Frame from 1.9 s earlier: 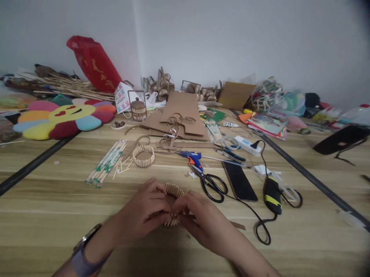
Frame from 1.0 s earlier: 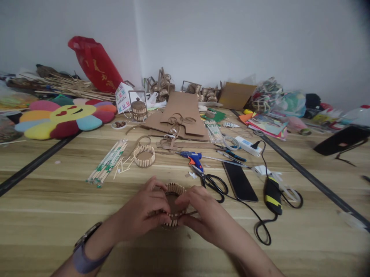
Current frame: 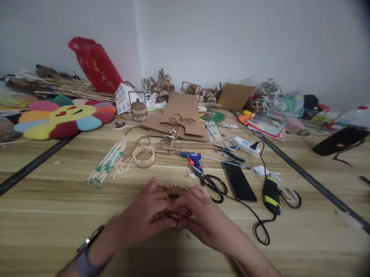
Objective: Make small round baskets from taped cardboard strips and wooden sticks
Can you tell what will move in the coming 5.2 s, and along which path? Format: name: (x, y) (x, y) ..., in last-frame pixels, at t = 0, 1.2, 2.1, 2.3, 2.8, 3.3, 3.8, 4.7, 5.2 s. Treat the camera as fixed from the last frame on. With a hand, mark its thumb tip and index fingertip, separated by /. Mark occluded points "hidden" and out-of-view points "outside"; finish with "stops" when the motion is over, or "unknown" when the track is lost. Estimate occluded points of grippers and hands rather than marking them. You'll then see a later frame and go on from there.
round cardboard and stick basket: (175, 206) (175, 204) (176, 205) (177, 205) (178, 206) (177, 205) (177, 207) (179, 196) (174, 197)
left hand: (177, 222)/(175, 221) (172, 216)/(170, 220) (176, 218)/(172, 223) (178, 222)/(175, 221) (176, 213)/(172, 220) (177, 215)/(173, 222) (178, 215)/(173, 223) (169, 208)/(157, 170) (172, 218)/(162, 173)
right hand: (181, 220)/(175, 214) (182, 216)/(178, 210) (178, 220)/(177, 208) (179, 217)/(176, 209) (184, 215)/(181, 208) (180, 217)/(174, 201) (180, 213)/(176, 203) (190, 192)/(193, 190) (185, 198)/(186, 195)

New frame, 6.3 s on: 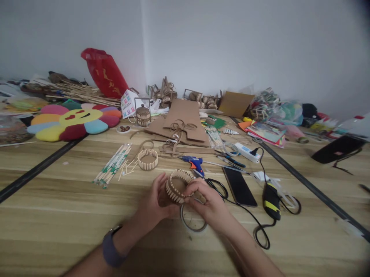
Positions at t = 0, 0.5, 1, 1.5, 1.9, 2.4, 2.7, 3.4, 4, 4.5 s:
round cardboard and stick basket: (180, 187) (175, 169) stops
roll of white double-sided tape: (194, 215) (194, 215) (194, 215) (194, 215) (194, 215) (194, 215) (194, 217) (192, 182) (190, 186) (187, 189)
left hand: (177, 206)/(167, 174) (167, 195)/(169, 187) (164, 198)/(167, 204) (171, 199)/(173, 203) (176, 207)/(177, 213) (180, 217)/(187, 220) (172, 208)/(183, 208) (161, 185)/(166, 183) (172, 150)/(169, 147) (179, 143)/(176, 140)
right hand: (186, 196)/(186, 198) (179, 177)/(176, 182) (177, 197)/(174, 198) (230, 226)/(226, 239) unknown

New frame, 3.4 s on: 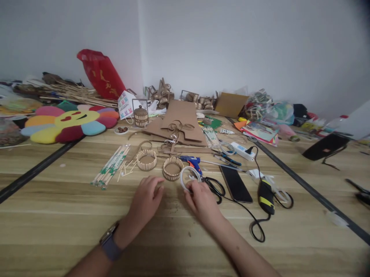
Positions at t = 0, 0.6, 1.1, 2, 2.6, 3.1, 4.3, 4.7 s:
roll of white double-sided tape: (190, 180) (187, 184) (184, 188) (188, 184) (213, 170) (206, 178) (227, 238) (239, 212)
long brown cardboard strip: hidden (178, 146) (181, 143) (188, 109) (204, 137) (250, 202) (195, 225) (208, 249)
left hand: (160, 184)/(165, 182) (170, 150)/(167, 147) (177, 143)/(174, 141) (166, 131)/(163, 131) (178, 156)/(175, 157) (194, 207)/(192, 209) (150, 196)/(152, 194) (153, 234)/(161, 236)
right hand: (187, 189)/(186, 192) (184, 195)/(183, 197) (182, 199)/(181, 201) (187, 194)/(184, 200) (206, 181)/(196, 175) (211, 180)/(200, 181) (233, 252)/(242, 272) (238, 221)/(240, 233)

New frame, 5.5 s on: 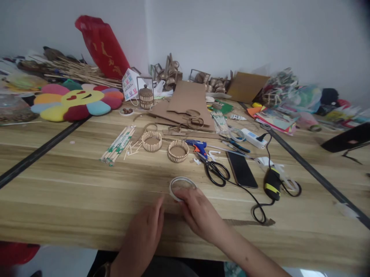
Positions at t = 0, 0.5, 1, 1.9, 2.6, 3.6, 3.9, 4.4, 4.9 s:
roll of white double-sided tape: (183, 190) (184, 189) (214, 210) (183, 235) (184, 229) stops
long brown cardboard strip: (223, 222) (227, 220) (193, 219) (240, 222) (248, 221) (265, 223) stops
left hand: (161, 212)/(163, 198) (164, 215)/(166, 212) (165, 237)/(167, 221) (162, 244)/(167, 226) (162, 244)/(167, 227) stops
right hand: (184, 201)/(173, 195) (179, 205)/(172, 206) (205, 200)/(205, 207) (166, 217)/(165, 221) (167, 213)/(165, 219) (168, 211)/(167, 217) stops

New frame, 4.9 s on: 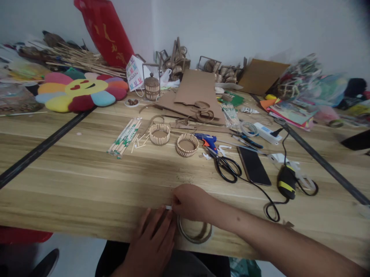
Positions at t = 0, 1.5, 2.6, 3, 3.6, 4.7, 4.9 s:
roll of white double-sided tape: (194, 224) (207, 229) (207, 237) (206, 235) (196, 237) (206, 242) (207, 243)
long brown cardboard strip: (286, 224) (285, 224) (288, 235) (261, 225) (230, 202) (243, 212) (245, 211)
left hand: (175, 238)/(176, 221) (175, 235)/(174, 222) (171, 202)/(173, 208) unknown
right hand: (176, 207)/(176, 209) (186, 208)/(193, 219) (190, 211)/(188, 216) (190, 211)/(188, 214) (187, 213)/(184, 216) (196, 222)/(191, 221) (196, 219)/(193, 223)

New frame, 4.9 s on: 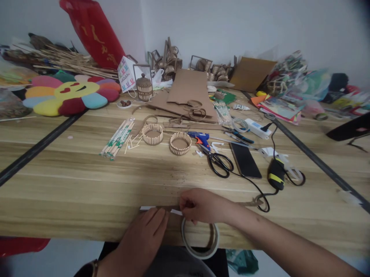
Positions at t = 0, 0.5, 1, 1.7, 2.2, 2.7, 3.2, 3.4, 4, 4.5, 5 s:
roll of white double-sided tape: (200, 236) (197, 228) (197, 226) (197, 228) (196, 229) (198, 227) (202, 224) (207, 223) (208, 226) stops
long brown cardboard strip: (237, 204) (171, 208) (172, 208) (173, 207) (173, 207) (176, 207) (178, 208) (180, 209) stops
left hand: (153, 226)/(168, 217) (158, 231)/(168, 218) (160, 231)/(169, 218) (163, 233)/(169, 219) (163, 232)/(170, 219) (165, 233)/(172, 220) (165, 229)/(173, 218) (167, 227)/(174, 217) (166, 222)/(176, 210) (169, 221)/(178, 210) (172, 205)/(176, 208)
right hand: (190, 215)/(187, 218) (186, 209)/(187, 216) (185, 208)/(187, 217) (183, 207)/(185, 216) (179, 207)/(179, 210) (183, 204)/(185, 217) (185, 204)/(189, 216) (188, 205)/(192, 215) (191, 206)/(191, 215) (189, 204)/(189, 209) (191, 205)/(189, 212)

